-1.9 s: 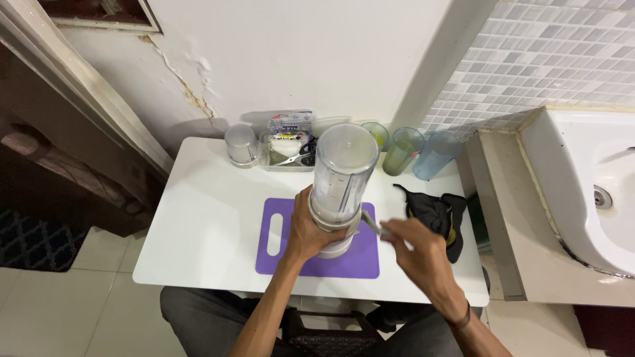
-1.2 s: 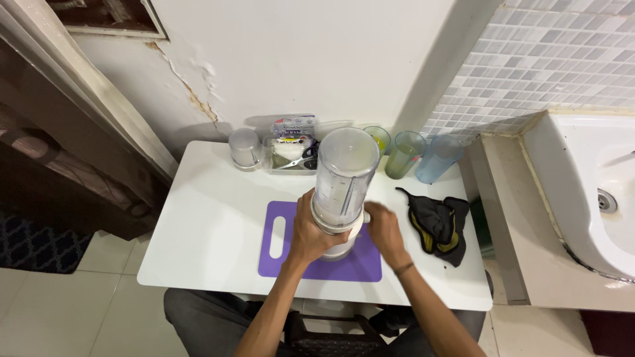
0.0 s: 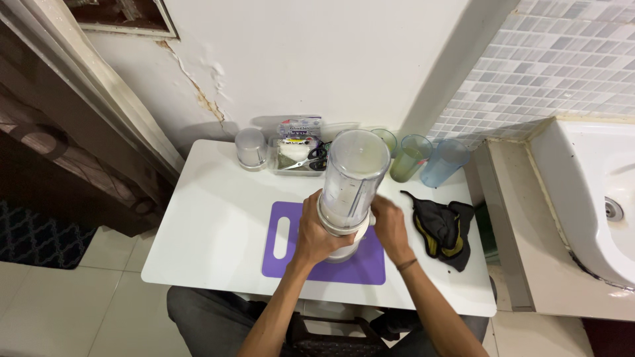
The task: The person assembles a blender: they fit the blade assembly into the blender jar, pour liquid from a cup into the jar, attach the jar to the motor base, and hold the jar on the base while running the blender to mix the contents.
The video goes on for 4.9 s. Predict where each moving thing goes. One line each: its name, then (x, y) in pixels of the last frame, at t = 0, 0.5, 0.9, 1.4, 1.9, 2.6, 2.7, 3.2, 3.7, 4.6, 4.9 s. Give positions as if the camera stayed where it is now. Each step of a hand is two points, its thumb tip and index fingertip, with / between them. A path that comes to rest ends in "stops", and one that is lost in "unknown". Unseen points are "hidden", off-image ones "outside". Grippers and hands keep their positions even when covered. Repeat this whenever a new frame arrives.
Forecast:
gray blender crank handle: (372, 218) (376, 243) (376, 202) (371, 227) (380, 230) (371, 221) (369, 227) (379, 223) (372, 216) (380, 208) (372, 211)
right hand: (375, 209)/(369, 198) (388, 272)/(381, 258) (388, 188)/(387, 176) (372, 239)/(369, 230) (397, 243)/(392, 233) (376, 226)/(368, 217) (373, 243)/(370, 236) (398, 234)/(392, 219) (377, 195)/(370, 184) (398, 204)/(391, 191) (380, 185)/(375, 178)

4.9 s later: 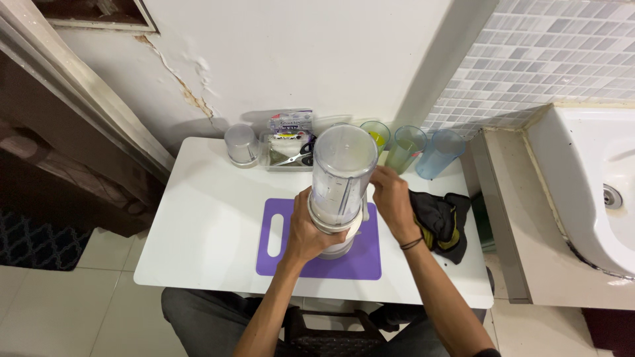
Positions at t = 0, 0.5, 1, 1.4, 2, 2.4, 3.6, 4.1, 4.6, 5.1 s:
gray blender crank handle: (365, 206) (366, 235) (371, 199) (365, 211) (372, 230) (367, 200) (367, 199) (364, 227) (372, 217) (365, 213)
right hand: (373, 179)/(367, 172) (372, 262)/(366, 254) (386, 192)/(381, 180) (371, 202)/(361, 188) (389, 245)/(382, 235) (377, 177)/(374, 164) (381, 177)/(377, 167) (369, 246)/(364, 238) (391, 224)/(386, 210) (370, 201)/(364, 193)

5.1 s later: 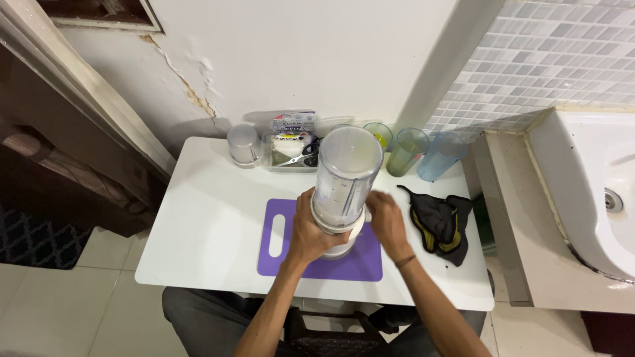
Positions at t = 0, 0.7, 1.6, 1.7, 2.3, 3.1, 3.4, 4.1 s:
gray blender crank handle: (367, 214) (375, 221) (368, 239) (372, 242) (367, 209) (374, 217) (368, 207) (372, 239)
right hand: (372, 203)/(366, 194) (393, 227)/(388, 216) (375, 268)/(371, 257) (383, 269)/(377, 257) (375, 182)/(370, 177) (393, 221)/(387, 210) (379, 177)/(375, 172) (386, 263)/(380, 252)

